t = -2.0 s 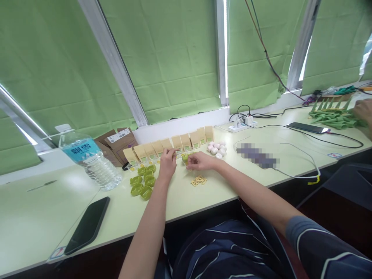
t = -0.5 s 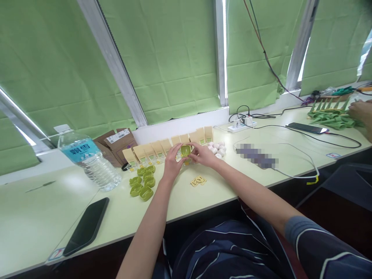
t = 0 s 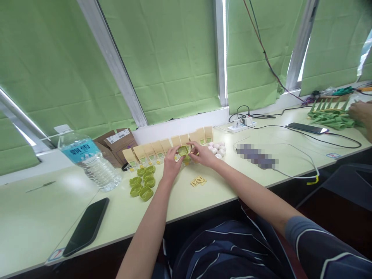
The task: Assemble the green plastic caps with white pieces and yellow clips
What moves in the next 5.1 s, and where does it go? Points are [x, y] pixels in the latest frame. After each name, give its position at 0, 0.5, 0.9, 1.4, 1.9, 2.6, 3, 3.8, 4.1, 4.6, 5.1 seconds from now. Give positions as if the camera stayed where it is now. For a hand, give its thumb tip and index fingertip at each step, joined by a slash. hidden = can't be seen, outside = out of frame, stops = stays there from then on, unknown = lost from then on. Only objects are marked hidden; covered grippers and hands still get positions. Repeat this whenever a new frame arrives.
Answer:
left hand: [184, 156]/[182, 146] [184, 158]/[183, 148] [186, 160]/[186, 150] [187, 161]/[187, 150] [186, 161]/[187, 150] [188, 161]/[189, 151] [189, 162]/[190, 152] [189, 162]/[189, 152] [189, 161]/[189, 151] [187, 160]/[186, 150] [186, 156]/[186, 150]
right hand: [190, 155]/[186, 145] [190, 153]/[187, 147] [190, 153]/[189, 152] [190, 155]/[187, 152] [190, 156]/[187, 154] [191, 157]/[190, 160] [190, 157]/[190, 159] [189, 157]/[188, 159] [190, 155]/[186, 157] [189, 153]/[188, 146] [187, 155]/[187, 150]

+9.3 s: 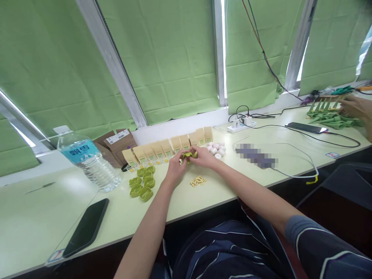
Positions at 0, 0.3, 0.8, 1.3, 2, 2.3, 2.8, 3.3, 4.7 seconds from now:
right hand: [189, 159]/[190, 155] [190, 159]/[190, 155] [190, 159]/[190, 155] [190, 158]/[191, 157] [190, 158]/[191, 158] [190, 158]/[190, 157] [190, 154]/[189, 151] [196, 149]/[195, 147] [209, 150]/[204, 147]

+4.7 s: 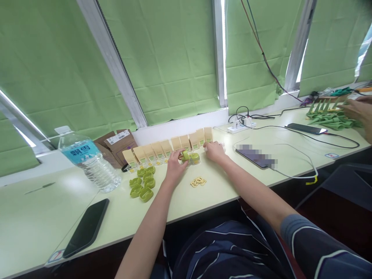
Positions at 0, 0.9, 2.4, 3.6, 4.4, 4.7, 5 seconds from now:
white round plastic piece: hidden [190, 147] [188, 151] [188, 154] stops
left hand: [186, 161]/[186, 150] [186, 160]/[185, 150] [186, 160]/[185, 150] [186, 156]/[185, 152] [183, 153]/[186, 150] stops
right hand: [209, 150]/[205, 147] [190, 151]/[188, 144] [188, 155]/[190, 149] [187, 156]/[185, 151] [186, 159]/[184, 153] stops

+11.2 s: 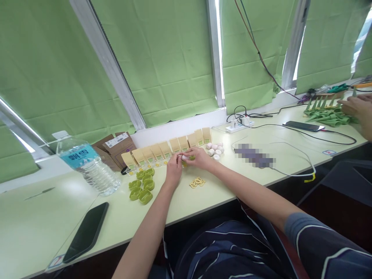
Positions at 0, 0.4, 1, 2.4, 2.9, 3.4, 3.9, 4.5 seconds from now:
white round plastic piece: hidden hidden hidden hidden hidden [191, 148] [204, 149] [201, 151]
left hand: [181, 157]/[184, 155] [180, 157]/[183, 152] [188, 160]/[185, 151] [191, 161]/[186, 154] [191, 162]/[186, 154] [187, 160]/[184, 152] stops
right hand: [184, 160]/[181, 157] [185, 156]/[183, 152] [185, 156]/[184, 152] [211, 154]/[208, 149] [208, 150]/[203, 144] [191, 152]/[189, 142] [206, 152]/[202, 146] [200, 152]/[199, 147]

